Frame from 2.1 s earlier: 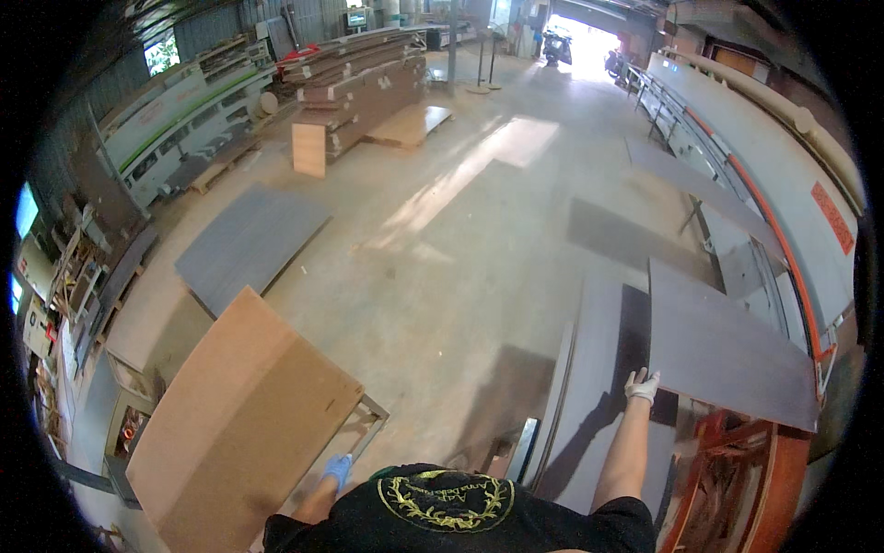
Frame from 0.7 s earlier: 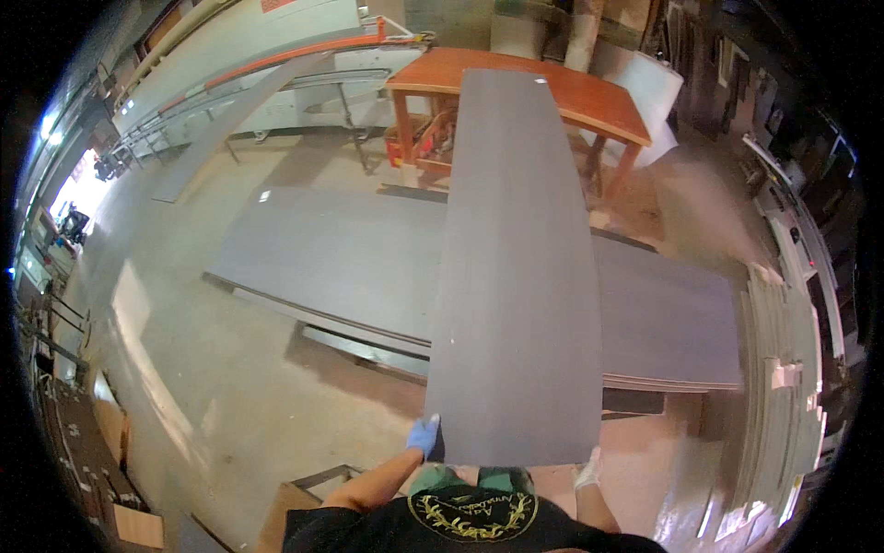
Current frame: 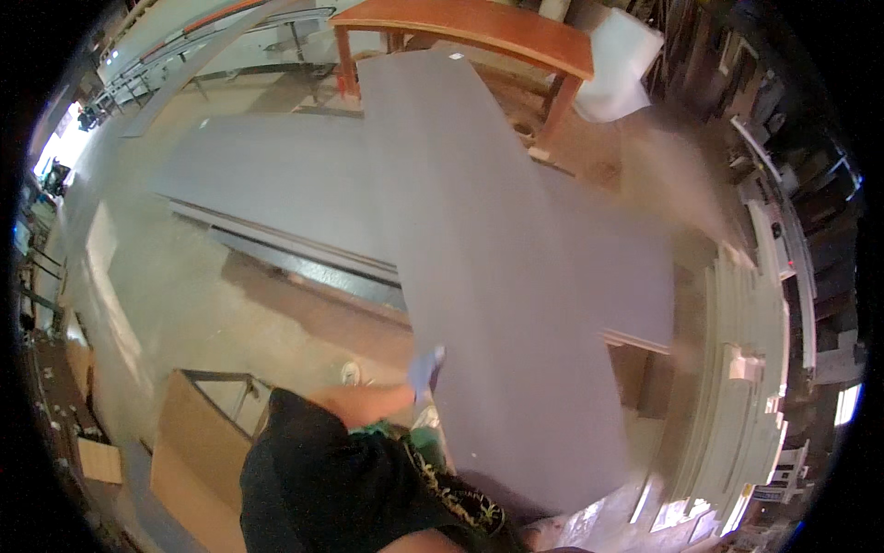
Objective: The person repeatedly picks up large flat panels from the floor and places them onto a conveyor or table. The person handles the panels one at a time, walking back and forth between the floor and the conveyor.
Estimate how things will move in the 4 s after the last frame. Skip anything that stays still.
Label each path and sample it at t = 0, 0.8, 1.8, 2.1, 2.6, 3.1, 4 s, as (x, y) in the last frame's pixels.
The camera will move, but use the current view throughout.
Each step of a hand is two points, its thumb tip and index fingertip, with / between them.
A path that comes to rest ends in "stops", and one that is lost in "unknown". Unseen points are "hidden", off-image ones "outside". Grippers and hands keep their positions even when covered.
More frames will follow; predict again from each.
long gray panel: (497, 276) (433, 283) (261, 168) stops
long gray panel: (186, 69) (186, 69) (186, 69) (186, 69) (247, 65) (265, 93) (403, 199)
left hand: (443, 352)/(448, 358) (372, 341)/(383, 345) (217, 366)/(220, 368) (213, 356)/(215, 358) (270, 421)/(275, 431) (218, 388)/(222, 385) (303, 321)/(306, 335)
right hand: (569, 511)/(564, 506) (631, 431)/(632, 428) (396, 217)/(418, 202) (244, 136)/(262, 141) (214, 121)/(220, 130) (282, 119)/(295, 127) (493, 373)/(496, 382)

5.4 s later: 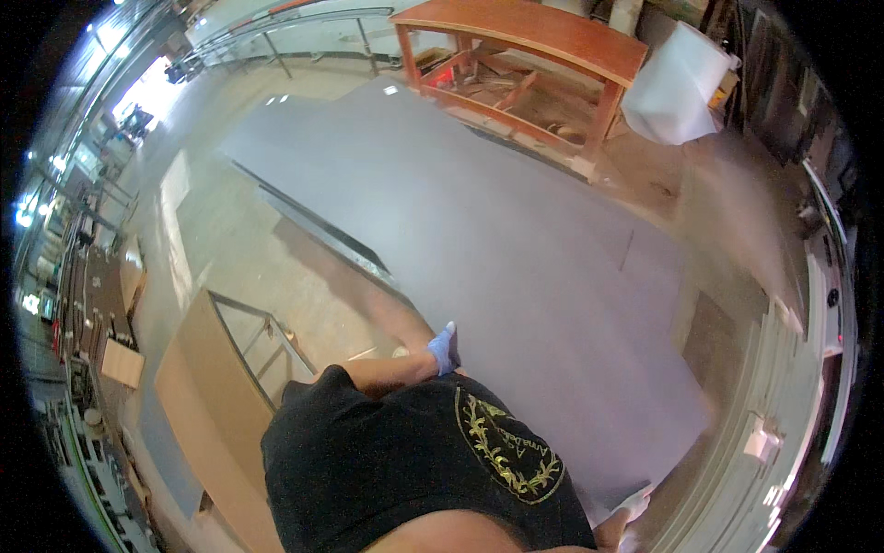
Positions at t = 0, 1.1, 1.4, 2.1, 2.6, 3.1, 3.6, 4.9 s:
long gray panel: (325, 159) (325, 159) (325, 159) (325, 159) (328, 217) (300, 194) (168, 218) (168, 218)
long gray panel: (532, 297) (421, 191) (396, 188) (145, 206) stops
wheeled cart stacked with gray panels: (338, 242) (338, 242) (338, 242) (338, 242) (339, 194) (314, 164) (173, 226) (173, 226)
wheeled table with brown board top: (214, 408) (214, 408) (214, 408) (214, 408) (214, 408) (214, 408) (192, 380) (222, 399)
left hand: (452, 322)/(465, 336) (402, 278)/(389, 294) (387, 277)/(377, 288) (323, 272)/(319, 278) (330, 275)/(322, 281) (297, 267)/(297, 278) (301, 465)/(295, 453) (368, 405)/(361, 405)
right hand: (651, 483)/(641, 492) (613, 324)/(600, 332) (559, 309)/(547, 319) (478, 303)/(469, 317) (419, 205)/(426, 220) (345, 156)/(354, 171) (266, 244)/(274, 250) (231, 317)/(244, 330)

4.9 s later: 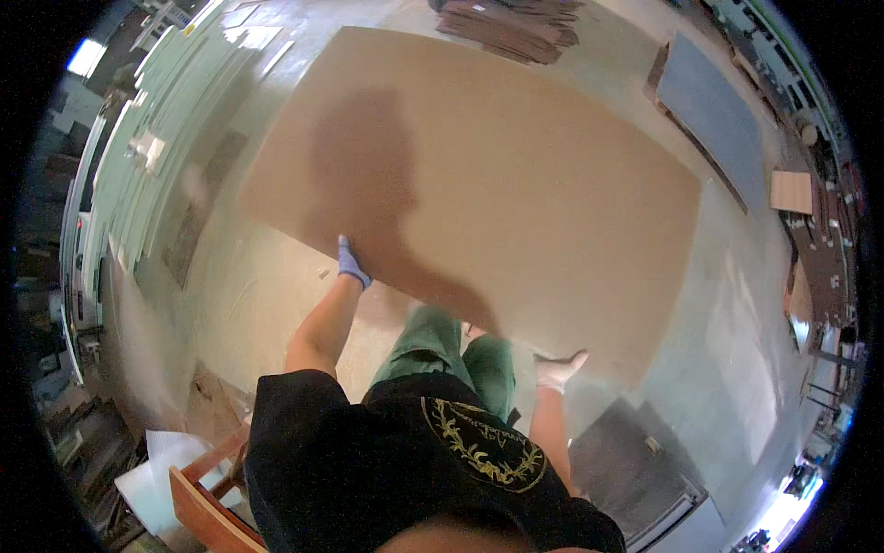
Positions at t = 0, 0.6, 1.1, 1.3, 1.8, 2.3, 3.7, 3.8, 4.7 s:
long gray panel: (730, 460) (730, 460) (730, 460) (730, 460) (730, 460) (730, 460) (724, 459) (728, 459) (761, 454)
long gray panel: (762, 466) (762, 466) (762, 466) (762, 466) (762, 466) (762, 466) (777, 465) (778, 465) (792, 462)
wheeled cart stacked with gray panels: (677, 525) (677, 525) (677, 525) (677, 525) (677, 525) (677, 525) (756, 457) (758, 457) (779, 457)
wheeled table with brown board top: (477, 194) (481, 219) (556, 230) (523, 223) (669, 280) hidden hidden hidden hidden
left hand: (343, 236)/(371, 235) (352, 279)/(378, 269) (366, 278)/(391, 284) (429, 316)/(449, 328) (691, 379)/(681, 378) (752, 412)/(751, 396) (750, 417)/(748, 405) (752, 419)/(749, 407) (781, 422)/(779, 412)
right hand: (590, 352)/(574, 331) (569, 358)/(542, 333) (565, 343)/(540, 338) (586, 385)/(573, 382) (651, 495)/(645, 494) (689, 514)/(677, 524) (701, 494)/(690, 492) (704, 496)/(694, 493) (744, 482)/(736, 482)

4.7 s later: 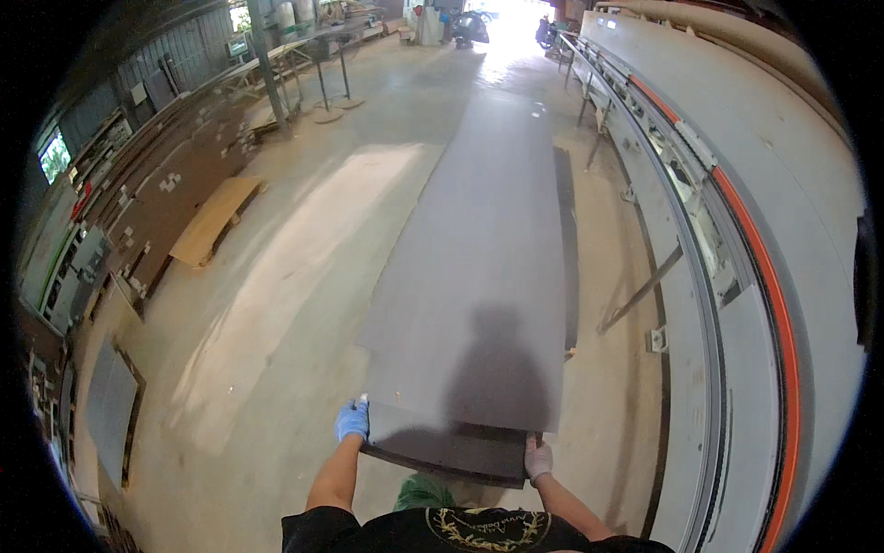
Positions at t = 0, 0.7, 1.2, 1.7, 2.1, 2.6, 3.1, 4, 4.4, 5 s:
long gray panel: (449, 442) (491, 254) (513, 178) (519, 136) (519, 109) (519, 94) (516, 78) (518, 71) (515, 56) (515, 50)
long gray panel: (483, 256) (508, 135) (519, 99) (516, 76) (522, 66) (521, 56) (519, 50) (518, 41) (518, 37) (518, 31)
wheeled cart stacked with gray panels: (483, 290) (501, 184) (515, 139) (517, 111) (520, 96) (519, 84) (517, 74) (519, 61) (518, 54) (519, 46)
left hand: (366, 395)/(353, 400) (429, 222)/(418, 234) (463, 160)/(456, 170) (481, 119)/(477, 126) (489, 100)/(480, 101) (503, 93)/(497, 86) (502, 78)/(497, 73) unknown
right hand: (533, 431)/(534, 442) (554, 254)/(557, 271) (560, 186)/(565, 199) (557, 144)/(561, 157) (549, 116)/(552, 128) (546, 103)/(548, 113) (540, 86)/(543, 94) (536, 67)/(537, 73) (531, 60)/(532, 65) (529, 52)/(530, 57)

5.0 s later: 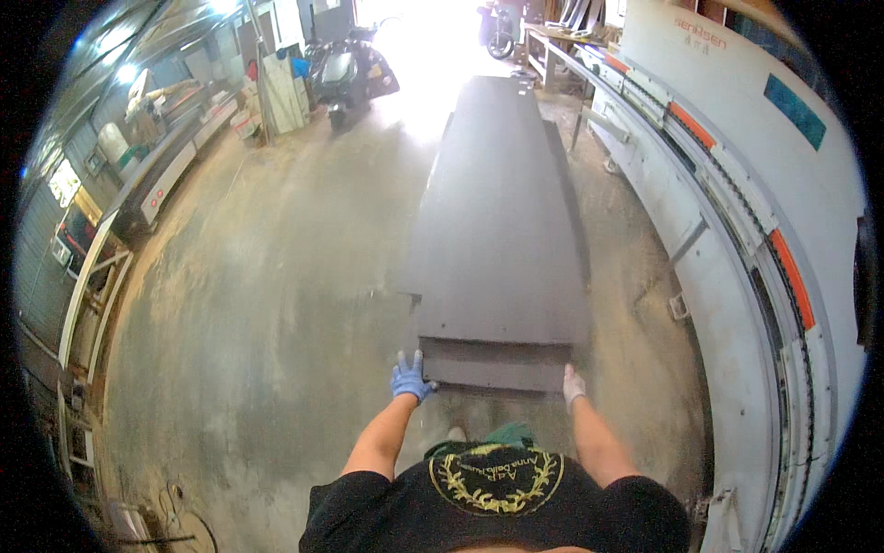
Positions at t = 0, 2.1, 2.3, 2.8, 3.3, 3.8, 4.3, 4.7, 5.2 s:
long gray panel: (495, 366) (511, 64) stops
long gray panel: (497, 207) (502, 74) stops
wheeled cart stacked with gray panels: (497, 242) (518, 51) stops
left hand: (435, 391)/(416, 356) (334, 195)/(325, 203) (346, 160)/(340, 165) (388, 106)/(385, 109) (400, 97)/(397, 101) (441, 74)/(441, 77) (448, 73)/(446, 76) (476, 64)/(475, 66) (504, 71)/(504, 74)
right hand: (567, 367)/(567, 379) (465, 125)/(476, 120) (472, 126)/(482, 123) (474, 95)/(482, 96) (478, 74)/(485, 75) (489, 69)/(495, 69) (503, 61)/(507, 62) (502, 62)/(506, 62) (513, 62)/(517, 62)

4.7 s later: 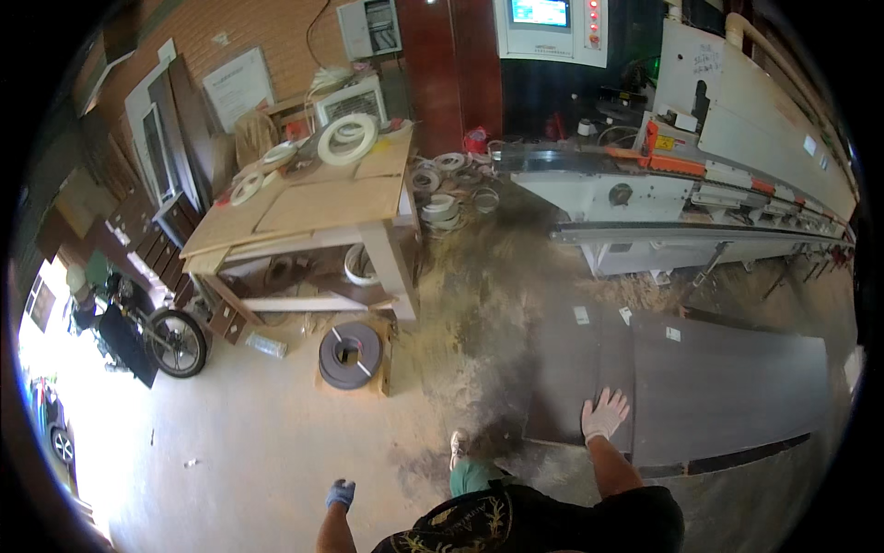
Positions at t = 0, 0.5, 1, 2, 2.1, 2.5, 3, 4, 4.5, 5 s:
long gray panel: (732, 391) (732, 391) (732, 391) (732, 391) (732, 391) (732, 391) (707, 388) (483, 297) (498, 310) (526, 314)
left hand: (356, 480)/(347, 479) (436, 399)/(437, 401) (411, 333)/(410, 334) (441, 305)/(443, 307) (441, 308)/(443, 311) (488, 313)/(487, 311) (552, 331)/(559, 324) (342, 241)/(349, 241) (397, 212)/(394, 196) (494, 209)/(487, 207)
right hand: (590, 402)/(610, 387) (539, 364)/(555, 352) (551, 230)/(562, 221) (550, 208)/(557, 207) (584, 252)/(592, 251) (654, 461)/(648, 472) (637, 454)/(628, 460) (549, 369)/(542, 377) (534, 373)/(526, 375) (612, 383)/(603, 376)

